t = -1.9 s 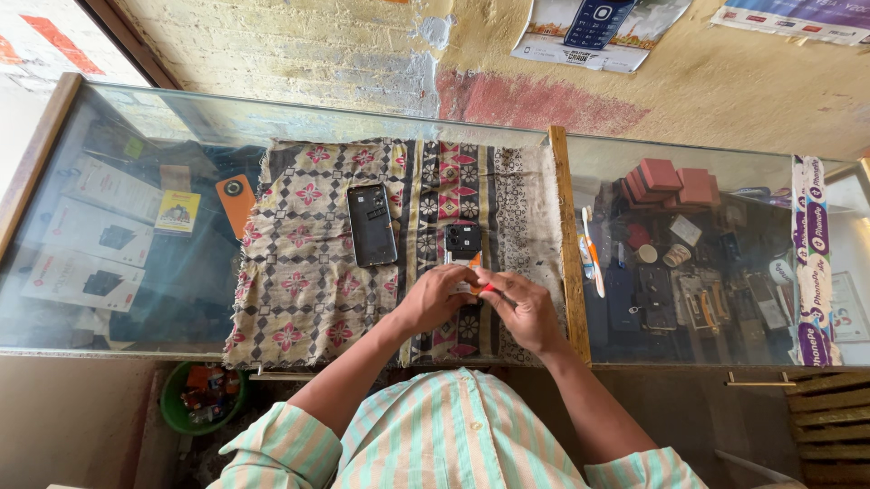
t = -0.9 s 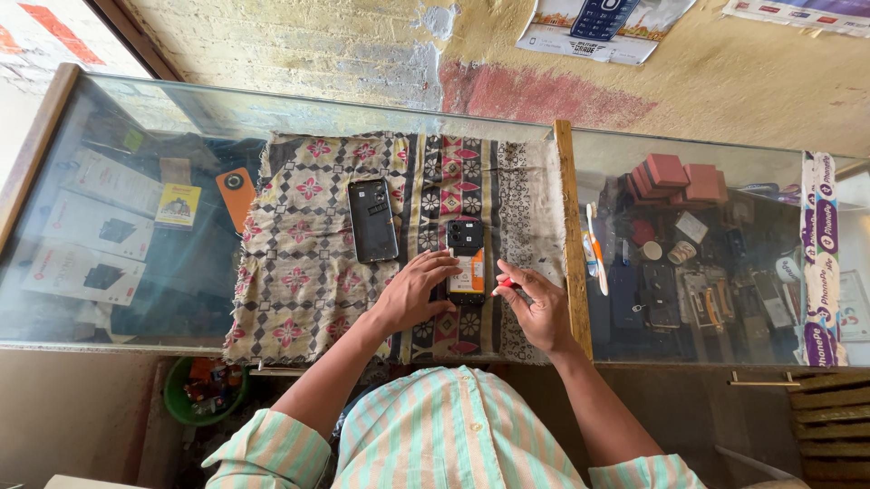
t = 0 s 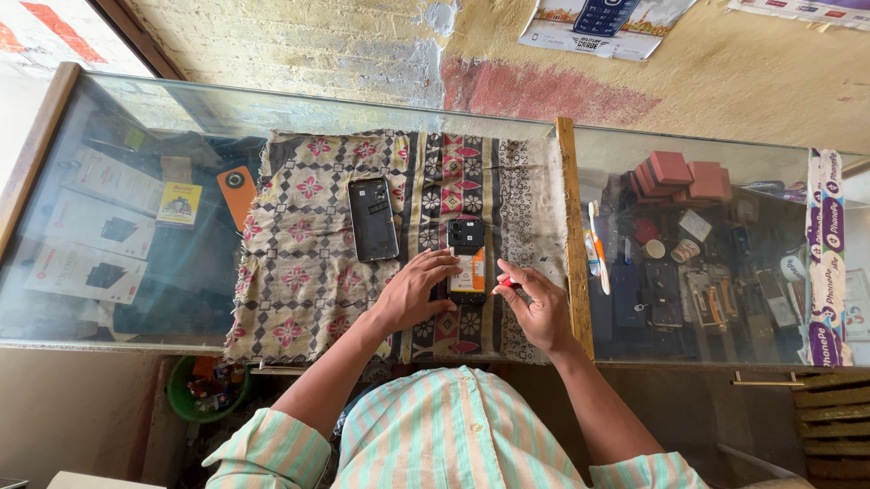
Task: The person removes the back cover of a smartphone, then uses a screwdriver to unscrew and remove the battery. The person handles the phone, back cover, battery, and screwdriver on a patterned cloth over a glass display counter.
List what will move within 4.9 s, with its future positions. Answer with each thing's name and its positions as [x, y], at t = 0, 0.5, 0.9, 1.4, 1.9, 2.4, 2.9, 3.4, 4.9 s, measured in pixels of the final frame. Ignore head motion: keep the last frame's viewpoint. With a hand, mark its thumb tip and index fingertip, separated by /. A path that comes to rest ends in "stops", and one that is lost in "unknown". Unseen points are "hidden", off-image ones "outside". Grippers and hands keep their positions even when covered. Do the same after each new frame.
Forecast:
red and white screwdriver: [506, 281] [507, 280] [506, 280] [499, 286] [497, 285] [491, 288] [495, 285] [490, 288] [488, 289]
right hand: [497, 291]/[501, 260] [498, 290]/[503, 260] [498, 290]/[502, 260] [491, 294]/[487, 270] [490, 293]/[488, 271] [488, 295]/[483, 277] [492, 291]/[483, 275] [489, 298]/[480, 278] [492, 301]/[487, 285]

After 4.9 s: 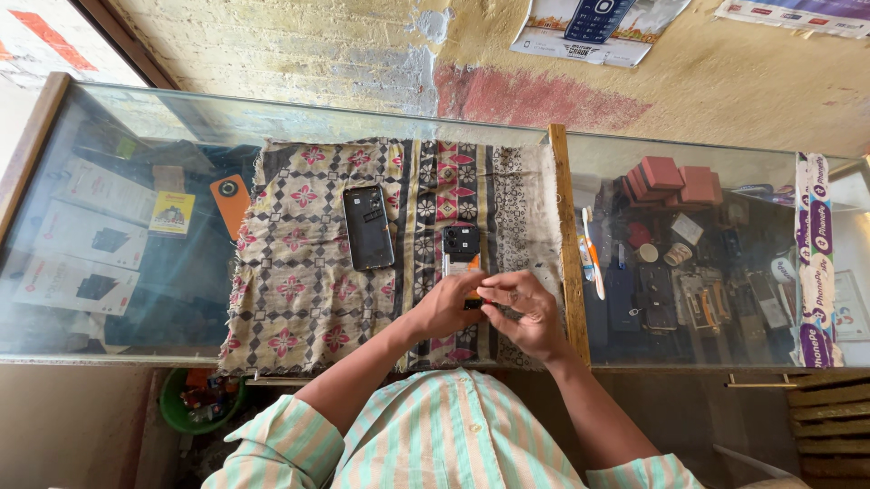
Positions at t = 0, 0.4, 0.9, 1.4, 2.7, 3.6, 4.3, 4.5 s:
red and white screwdriver: [484, 297] [485, 298] [496, 285] [505, 257] stops
left hand: [487, 313]/[489, 290] [488, 310]/[485, 288] [485, 309]/[475, 284] [450, 297]/[446, 294] [455, 294]/[450, 290] [395, 257]/[396, 259] [456, 304]/[448, 299] [458, 302]/[446, 299]
right hand: [488, 307]/[482, 292] [490, 306]/[483, 292] [488, 287]/[486, 261] [492, 269]/[500, 256] [477, 306]/[485, 302] [434, 245]/[441, 247] [469, 310]/[471, 301] [470, 307]/[475, 299]

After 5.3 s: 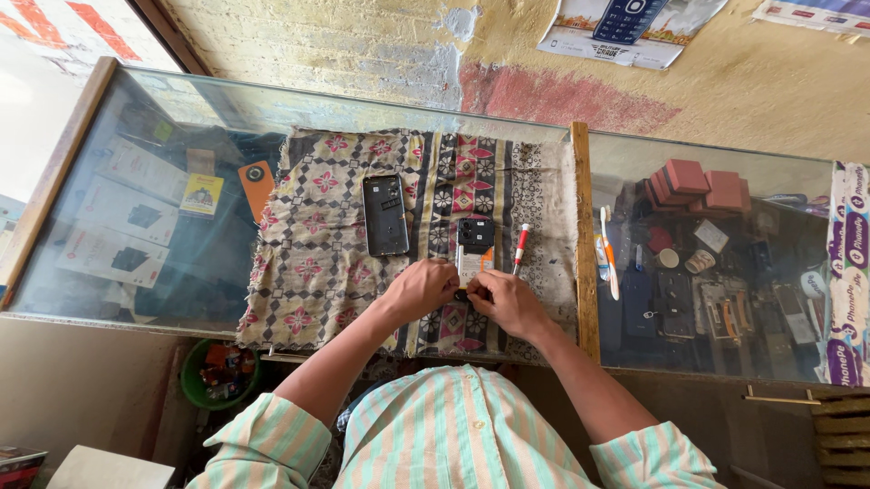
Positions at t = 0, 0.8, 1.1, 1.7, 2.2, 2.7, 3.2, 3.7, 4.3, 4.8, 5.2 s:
left hand: [452, 288]/[446, 285] [455, 283]/[451, 288] [454, 288]/[449, 292] [455, 290]/[450, 291] [431, 277]/[426, 276] [387, 238]/[379, 239] [380, 234]/[376, 236] [470, 304]/[466, 296] [468, 294]/[461, 298] [475, 297]/[460, 291] [446, 277]/[441, 275]
right hand: [470, 299]/[473, 292] [488, 295]/[491, 292] [491, 298]/[492, 292] [488, 298]/[493, 291] [470, 275]/[475, 274] [396, 237]/[401, 231] [406, 229]/[414, 227] [485, 304]/[489, 297] [480, 302]/[484, 292] [478, 302]/[481, 291] [472, 273]/[477, 279]

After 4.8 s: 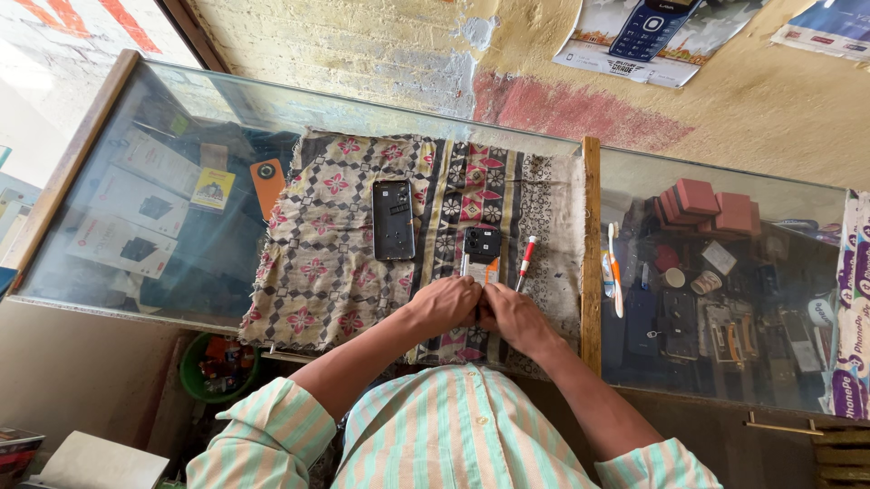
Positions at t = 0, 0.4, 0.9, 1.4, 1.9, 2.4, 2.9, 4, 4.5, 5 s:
small brush-like tool: [608, 272] [608, 272] [608, 272] [608, 272] [608, 272] [608, 272] [608, 272] [607, 259] [522, 279] [486, 295]
left hand: [477, 306]/[463, 299] [450, 284]/[445, 283] [392, 239]/[383, 236] [390, 234]/[386, 234] [444, 280]/[444, 275] [460, 305]/[476, 279] [467, 316]/[477, 279] stops
right hand: [480, 311]/[484, 300] [477, 282]/[481, 288] [405, 236]/[405, 238] [434, 207]/[436, 211] [474, 321]/[487, 212] [477, 326]/[488, 300] [493, 307]/[502, 299] [600, 260]/[611, 261] [526, 283]/[519, 268] [494, 303]/[482, 294]

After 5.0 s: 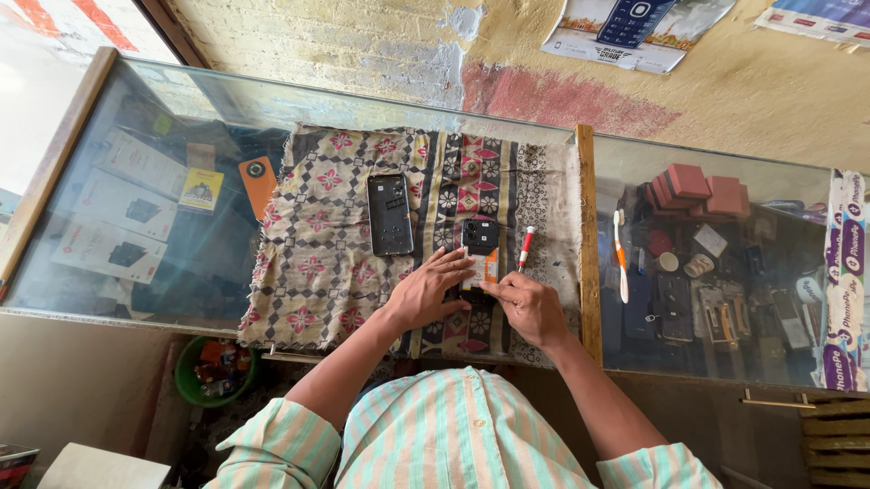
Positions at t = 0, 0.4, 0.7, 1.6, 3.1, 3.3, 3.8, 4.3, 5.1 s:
small brush-like tool: [485, 287] [488, 286] [503, 288] [502, 310] [498, 305] [497, 307] [497, 307] [500, 302] [494, 308]
right hand: [493, 295]/[480, 286] [496, 293]/[486, 286] [513, 292]/[508, 286] [510, 319]/[505, 311] [508, 312]/[502, 308] [507, 313]/[503, 311] [504, 311]/[499, 309] [508, 309]/[506, 303] [504, 314]/[499, 314]

